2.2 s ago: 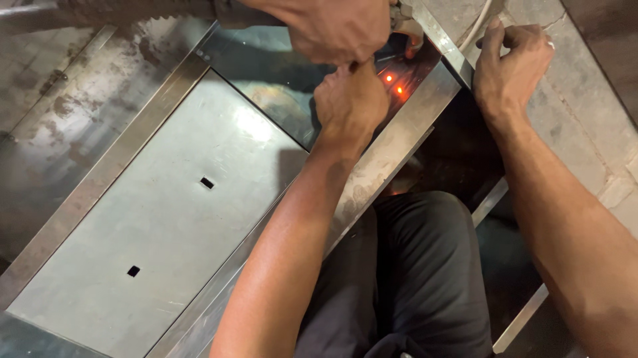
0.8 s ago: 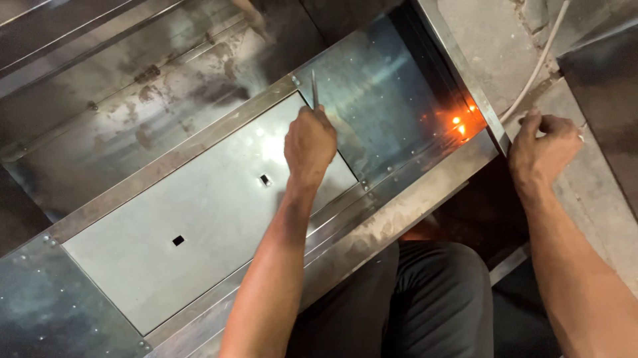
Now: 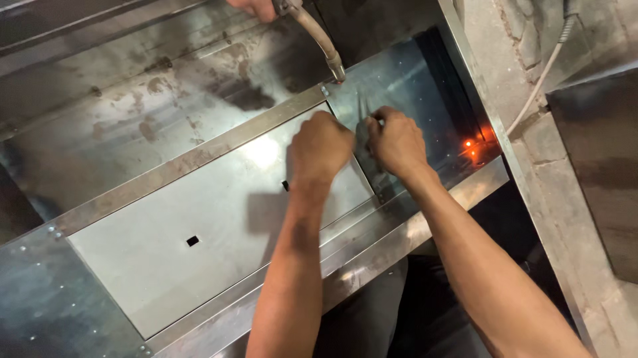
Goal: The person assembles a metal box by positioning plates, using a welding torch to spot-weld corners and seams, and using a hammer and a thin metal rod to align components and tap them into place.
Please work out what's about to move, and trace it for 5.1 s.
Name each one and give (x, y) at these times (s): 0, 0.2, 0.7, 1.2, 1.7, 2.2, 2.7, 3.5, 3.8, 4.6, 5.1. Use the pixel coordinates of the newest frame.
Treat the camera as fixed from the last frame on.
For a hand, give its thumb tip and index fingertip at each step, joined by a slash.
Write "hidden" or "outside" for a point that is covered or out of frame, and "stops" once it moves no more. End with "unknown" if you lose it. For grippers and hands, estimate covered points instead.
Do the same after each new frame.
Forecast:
thin pointed metal rod (large nail): (368, 113) (353, 98) (355, 93) (358, 89) (386, 79) (375, 76) (381, 71) (392, 64) (401, 62) stops
left hand: (343, 130)/(335, 130) (261, 84)/(269, 79) (258, 76)/(263, 64) (267, 76)/(268, 60) (266, 75)/(271, 64) (280, 77)/(282, 66) (285, 76)/(284, 64) (289, 75)/(285, 65) (292, 73)/(288, 63) (300, 78)/(298, 68) (303, 78)/(300, 66)
right hand: (369, 119)/(372, 117) (363, 115)/(354, 96) (367, 105)/(358, 92) (369, 102)/(361, 92) (388, 90)/(387, 78) (383, 81)/(381, 76) (383, 92)/(384, 82) (395, 74)/(394, 64) (401, 73)/(404, 65) (403, 73)/(401, 67) (407, 79)/(402, 70)

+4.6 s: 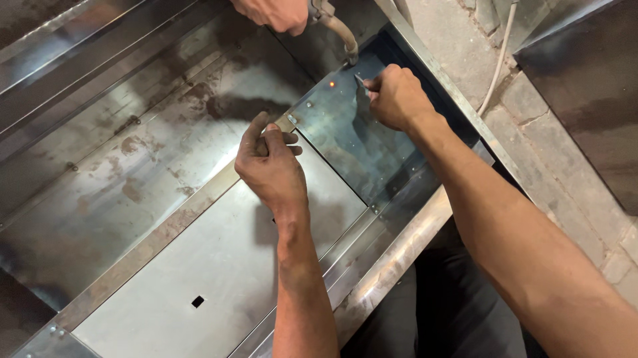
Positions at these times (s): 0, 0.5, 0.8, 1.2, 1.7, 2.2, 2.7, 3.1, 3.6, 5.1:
thin pointed metal rod (large nail): (365, 85) (370, 86) (373, 86) (386, 65) (385, 63) (367, 99) (343, 148) (372, 182) (278, 156) (271, 141)
left hand: (271, 126)/(268, 115) (274, 125)/(269, 112) (274, 123)/(270, 112) (276, 123)/(271, 112) (278, 123)/(274, 112) (290, 125)/(287, 114) (333, 141)/(340, 166) (358, 155)/(364, 173) (246, 159)/(251, 137) (243, 135)/(261, 119)
right hand: (372, 93)/(369, 87) (377, 98)/(371, 89) (379, 99)/(378, 88) (389, 70)/(396, 65) (393, 70)/(391, 63) (395, 71)/(391, 64) (358, 131)/(368, 112) (412, 330)/(425, 289) outside/(504, 337) (406, 125)/(388, 84)

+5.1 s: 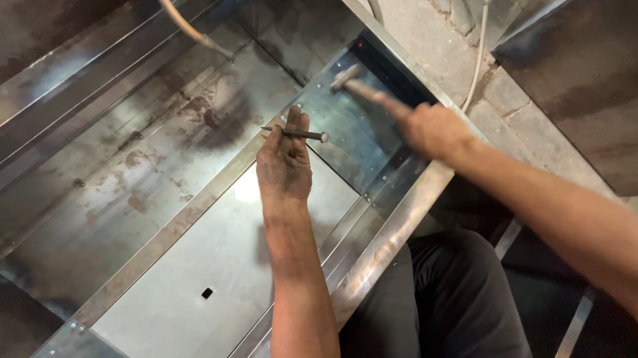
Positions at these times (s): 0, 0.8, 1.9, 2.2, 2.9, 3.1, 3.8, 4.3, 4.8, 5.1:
thin pointed metal rod (large nail): (295, 133) (305, 132) (304, 129) (304, 132) (300, 130) (307, 139) (346, 118) (348, 116) stops
hammer with wooden handle: (389, 103) (437, 133) (432, 115) (428, 120) (451, 139) (510, 108) (411, 61) (414, 69) stops
left hand: (272, 128)/(285, 115) (279, 125)/(294, 115) (278, 125)/(292, 115) (276, 124)/(292, 113) (282, 113)/(293, 104) (299, 104)/(312, 102) (345, 101)/(348, 104) (348, 102)/(351, 107) (351, 103)/(352, 108) (354, 103)/(355, 107)
right hand: (408, 114)/(390, 81) (447, 156)/(425, 121) (434, 140)/(423, 106) (430, 135)/(417, 101) (458, 174)/(453, 163) (487, 136)/(488, 128) (401, 47)/(389, 38) (385, 41)/(373, 31) (387, 34)/(375, 26) (391, 39)/(381, 29)

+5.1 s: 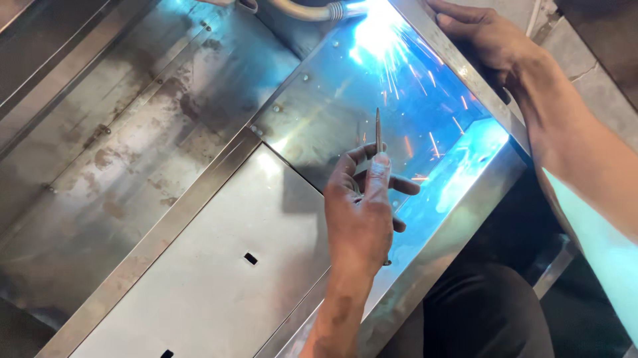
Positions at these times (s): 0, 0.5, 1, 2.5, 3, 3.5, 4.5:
thin pointed metal rod (large nail): (380, 167) (375, 167) (368, 161) (361, 161) (357, 151) (362, 159) (274, 309)
hammer with wooden handle: (477, 62) (474, 72) (490, 92) (491, 110) (518, 126) (506, 115) (504, 261)
left hand: (383, 155)/(386, 149) (377, 153)/(379, 149) (371, 147)/(374, 142) (363, 148)/(370, 144) (361, 142)/(365, 137) (367, 152)/(369, 150) (278, 324)/(278, 309)
right hand: (442, 22)/(426, 7) (451, 42)/(435, 26) (471, 77)/(455, 63) (474, 94)/(459, 76) (504, 108)/(483, 91) (498, 106)/(479, 91) (480, 265)/(485, 237)

